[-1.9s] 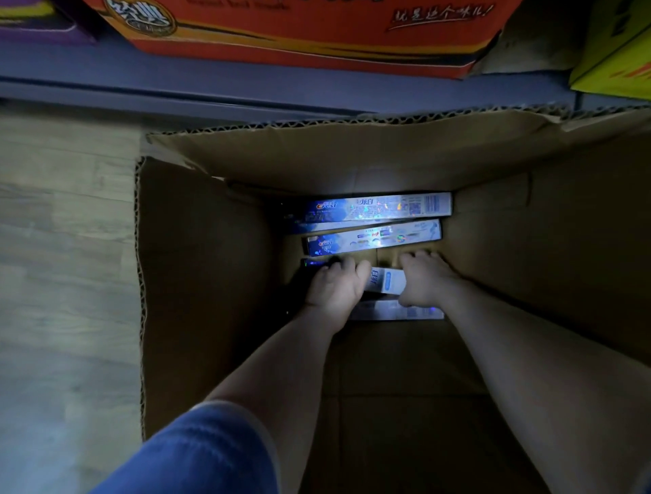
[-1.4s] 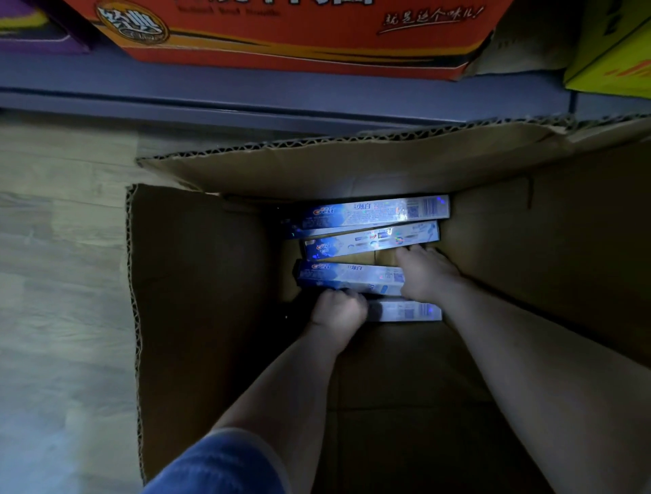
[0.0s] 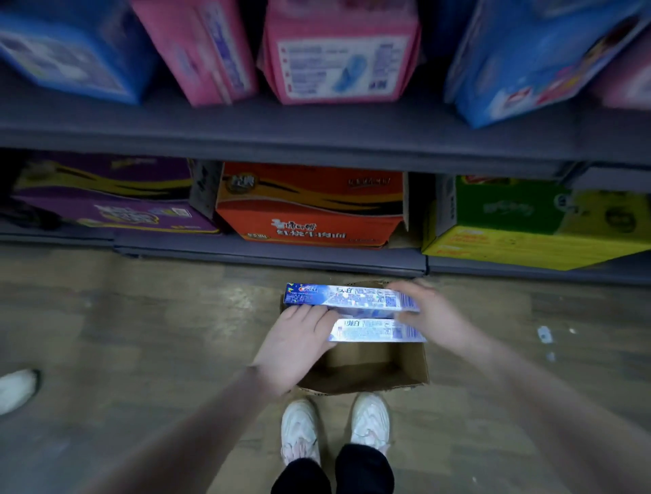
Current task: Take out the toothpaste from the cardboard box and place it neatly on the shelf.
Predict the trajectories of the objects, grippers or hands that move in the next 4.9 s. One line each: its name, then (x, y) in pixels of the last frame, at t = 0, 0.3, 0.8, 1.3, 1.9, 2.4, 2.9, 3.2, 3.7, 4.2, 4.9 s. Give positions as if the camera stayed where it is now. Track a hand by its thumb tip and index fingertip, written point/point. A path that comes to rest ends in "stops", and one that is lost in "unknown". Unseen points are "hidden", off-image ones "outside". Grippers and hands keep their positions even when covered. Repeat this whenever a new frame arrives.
blue and white Crest toothpaste box: (352, 298) (371, 274) (496, 99) hidden hidden hidden hidden hidden hidden hidden hidden
blue and white Crest toothpaste box: (358, 330) (382, 323) (627, 246) hidden hidden hidden hidden hidden hidden hidden hidden
left hand: (334, 344)/(333, 312) (339, 340)/(339, 295) unknown
right hand: (395, 315)/(384, 287) (433, 302)/(418, 261) unknown

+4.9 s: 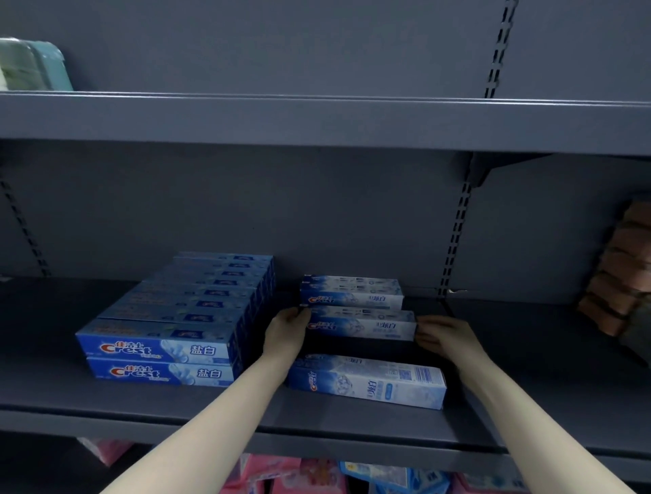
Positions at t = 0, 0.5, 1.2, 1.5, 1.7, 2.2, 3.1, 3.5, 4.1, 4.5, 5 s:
blue and white Crest toothpaste box: (357, 323) (351, 308) stops
blue and white Crest toothpaste box: (366, 381) (366, 381) (369, 379) (366, 380) (364, 378) (348, 377) (347, 351) (349, 326) stops
left hand: (307, 306)/(304, 306) (320, 292)/(297, 291) (306, 328)/(289, 327) (302, 339)/(296, 347) (300, 342)/(299, 355) (291, 373)/(275, 343) (291, 351)/(286, 323) (301, 326)/(297, 306) (303, 318)/(299, 293) (314, 326)/(290, 287) (321, 359)/(291, 309)
right hand: (416, 325)/(412, 320) (399, 309)/(391, 306) (432, 345)/(439, 359) (424, 356)/(431, 373) (416, 357)/(424, 360) (400, 378)/(422, 354) (408, 362)/(398, 343) (408, 334)/(398, 316) (408, 322)/(400, 307) (389, 331)/(403, 290) (369, 359)/(394, 315)

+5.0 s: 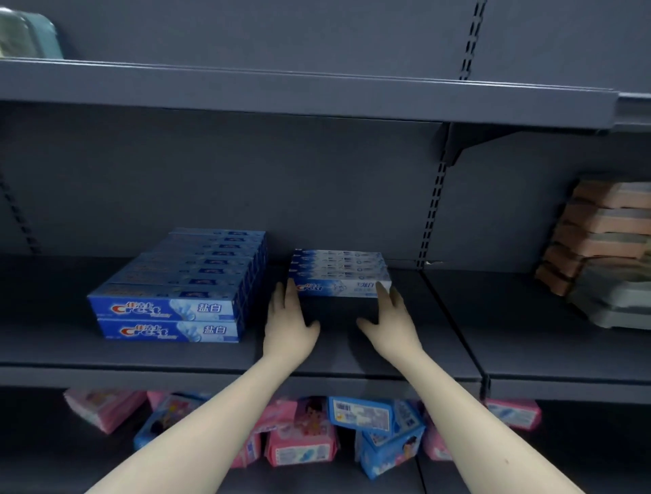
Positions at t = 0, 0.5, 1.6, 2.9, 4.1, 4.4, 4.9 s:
left hand: (315, 317)/(286, 275) (316, 402)/(274, 350) outside outside outside outside outside
right hand: (357, 316)/(379, 279) (357, 399)/(370, 349) outside outside outside outside outside

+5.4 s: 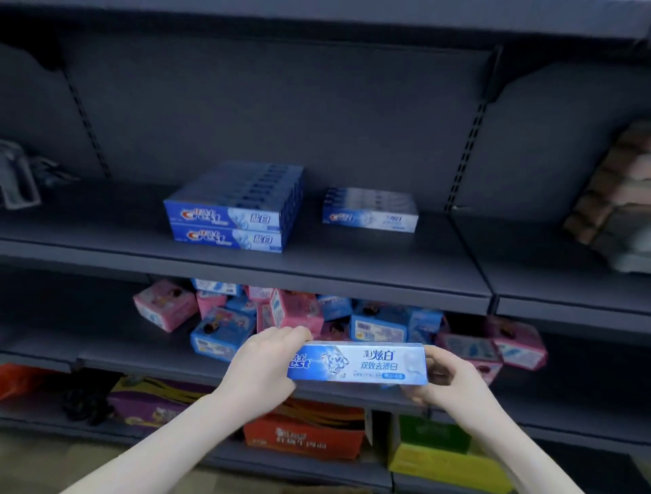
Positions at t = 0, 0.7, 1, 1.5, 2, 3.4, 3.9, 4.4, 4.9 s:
blue and white Crest toothpaste box: (348, 363) (397, 259) (381, 265) (366, 256) (367, 260) (371, 246) (370, 247) (370, 236) (371, 231)
blue and white Crest toothpaste box: (346, 355) (399, 244) (395, 236) (380, 227) (373, 242) (368, 226) (370, 218) stops
left hand: (284, 364)/(304, 345) (326, 271)/(350, 248) (310, 267)/(341, 234) (347, 283)/(333, 237) (352, 260)/(332, 240) (355, 244)/(341, 239) (340, 249)/(315, 220) (332, 234)/(313, 206) (330, 227)/(319, 201)
right hand: (403, 391)/(398, 361) (439, 278)/(440, 250) (435, 253)/(440, 228) (422, 229)/(422, 222) (413, 241)/(423, 231) (414, 222)/(419, 216) (410, 257)/(413, 240) (410, 243)/(421, 217) (413, 238)/(412, 218)

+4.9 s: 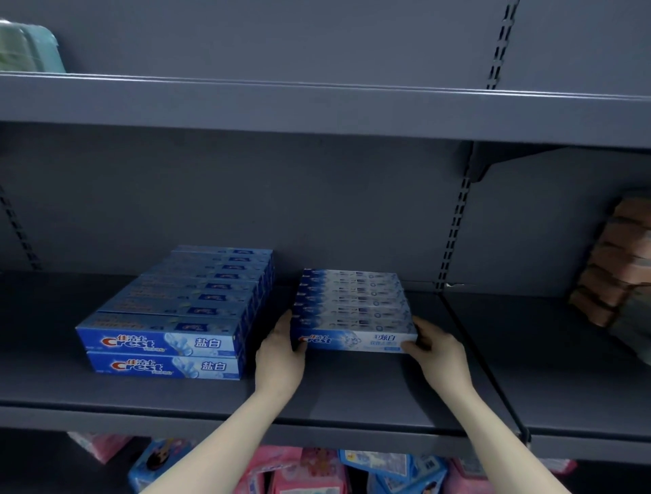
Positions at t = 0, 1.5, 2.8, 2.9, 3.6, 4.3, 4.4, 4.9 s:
left hand: (303, 335)/(288, 301) outside outside outside outside outside outside outside
right hand: (406, 344)/(403, 316) outside outside outside outside outside outside outside

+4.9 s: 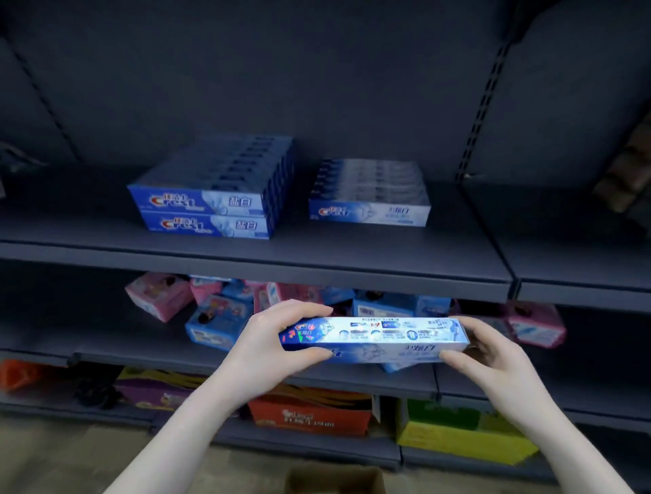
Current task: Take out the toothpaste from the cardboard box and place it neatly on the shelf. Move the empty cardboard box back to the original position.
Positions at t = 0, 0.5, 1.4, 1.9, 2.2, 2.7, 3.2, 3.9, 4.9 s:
blue and white Crest toothpaste box: (374, 338) (392, 250) (375, 224) (372, 220) (371, 218) (369, 220) (368, 221) (368, 222) hidden
left hand: (326, 351)/(334, 314) (351, 260)/(354, 233) (336, 239)/(334, 217) (328, 233)/(328, 207) (330, 224)/(329, 197) (328, 223)/(320, 194) (328, 223)/(318, 189) (322, 339)/(300, 299) (302, 481)/(284, 461)
right hand: (439, 354)/(436, 326) (441, 267)/(447, 233) (430, 241)/(427, 222) (425, 234)/(420, 217) (423, 225)/(432, 194) (422, 221)/(429, 194) (417, 227)/(431, 197) (395, 347)/(404, 319) (392, 491)/(405, 469)

